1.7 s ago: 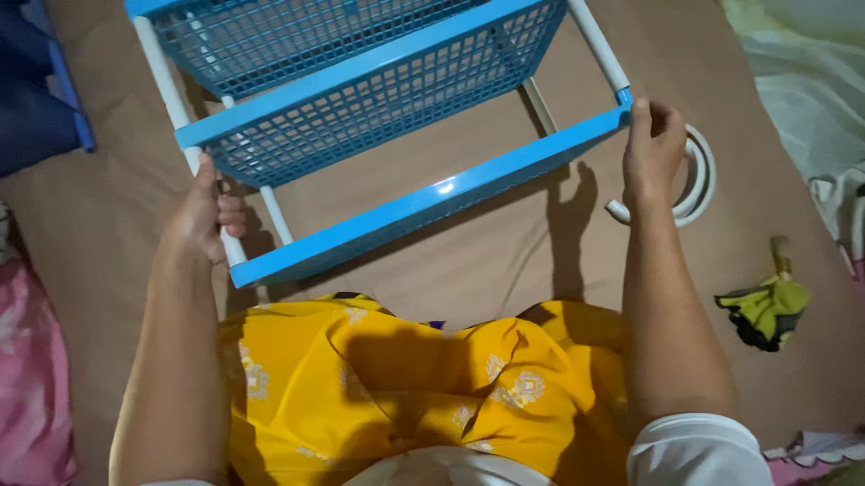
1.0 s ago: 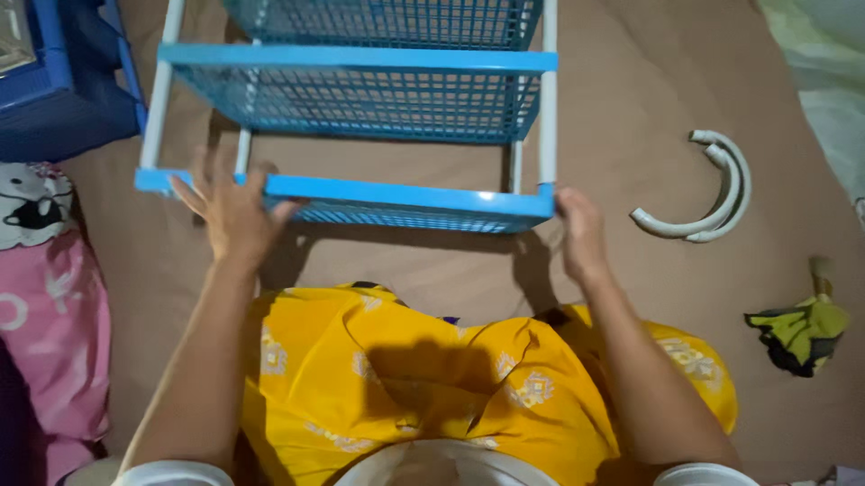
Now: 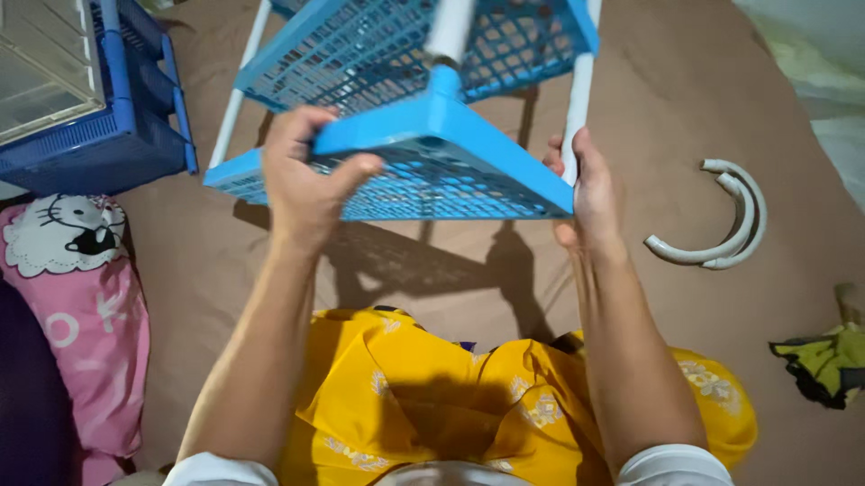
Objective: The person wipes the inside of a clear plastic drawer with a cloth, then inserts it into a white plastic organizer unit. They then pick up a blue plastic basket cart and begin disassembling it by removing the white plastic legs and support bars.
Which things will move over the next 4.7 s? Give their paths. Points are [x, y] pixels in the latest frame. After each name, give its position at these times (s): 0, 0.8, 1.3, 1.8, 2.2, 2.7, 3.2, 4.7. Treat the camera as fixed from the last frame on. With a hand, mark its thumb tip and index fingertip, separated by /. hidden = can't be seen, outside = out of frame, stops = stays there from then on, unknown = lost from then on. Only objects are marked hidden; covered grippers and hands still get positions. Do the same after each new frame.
blue plastic basket cart with white legs: [412, 54] [463, 86] [478, 106] [480, 107] [478, 110] [497, 107] [495, 107] [464, 83]
blue plastic lattice shelf tray: [399, 169] [283, 153] [328, 167] [334, 166] [330, 169] [340, 174] [393, 177] [465, 201]
left hand: [381, 165]/[338, 132] [355, 216]/[297, 186] [336, 198]/[375, 210] [346, 200]/[377, 209] [343, 204]/[377, 216] [344, 209]/[392, 203] [371, 212]/[393, 225] [290, 131]/[251, 119]
right hand: [587, 134]/[557, 145] [404, 208]/[389, 223] [479, 175]/[465, 198] [488, 182]/[466, 201] [474, 173]/[465, 199] [481, 178]/[481, 195] [535, 199]/[526, 209] [517, 227]/[545, 187]

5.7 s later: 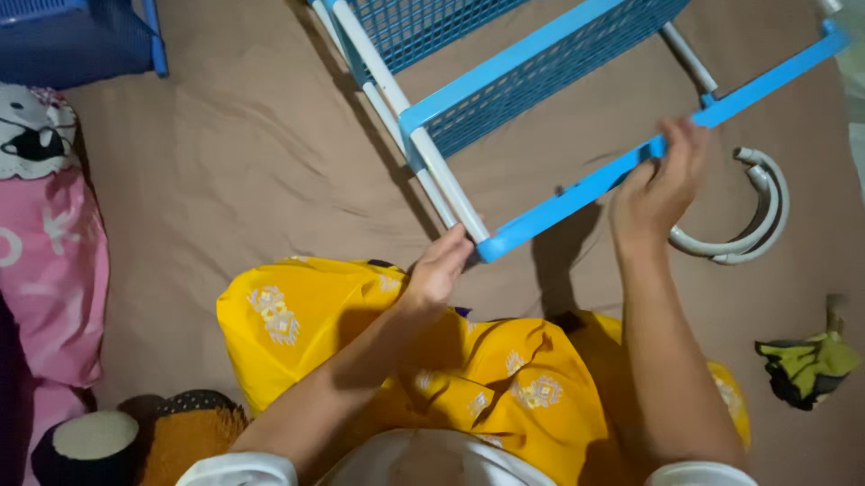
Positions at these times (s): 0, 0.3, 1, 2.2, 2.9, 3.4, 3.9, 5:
blue plastic basket cart with white legs: [514, 68] [506, 75] [525, 74] [495, 107] [486, 112] [494, 111] [497, 106] [480, 100]
blue plastic lattice shelf tray: [655, 149] [645, 154] [667, 154] [696, 186] [676, 189] [678, 191] [685, 187] [676, 176]
left hand: [464, 242]/[480, 223] [426, 199]/[432, 183] [452, 129]/[445, 124] [570, 245]/[573, 238] [561, 252]/[559, 247] [585, 256]/[574, 247] [569, 258]/[563, 250] [574, 235]/[563, 228]
right hand: [656, 160]/[663, 123] [518, 209]/[522, 193] [491, 223]/[506, 217] [658, 189]/[749, 171] [640, 221]/[716, 190] [640, 219]/[724, 190] [639, 221]/[719, 194] [594, 237]/[651, 205]

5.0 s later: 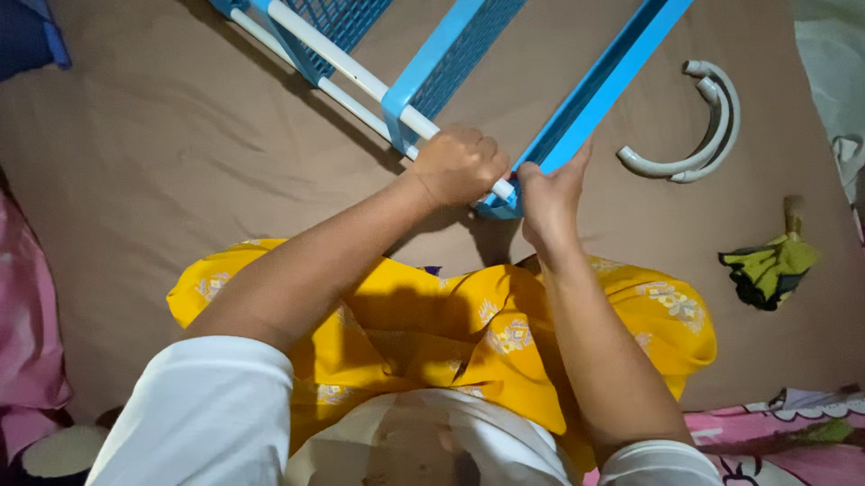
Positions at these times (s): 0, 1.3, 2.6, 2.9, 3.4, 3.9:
blue plastic basket cart with white legs: [406, 47] outside outside stops
blue plastic lattice shelf tray: [595, 94] [637, 92] [589, 91] [533, 116] [453, 108] [462, 88]
left hand: [501, 175]/[490, 170] [300, 119]/[283, 103] [232, 48]/[205, 7] [374, 176]/[373, 171] [313, 171]/[306, 148] [316, 148]/[310, 129]
right hand: [524, 174]/[577, 131] [540, 202]/[567, 171] [474, 197]/[503, 172] [415, 212]/[428, 194] [464, 164]/[467, 163] [423, 138]/[425, 134]

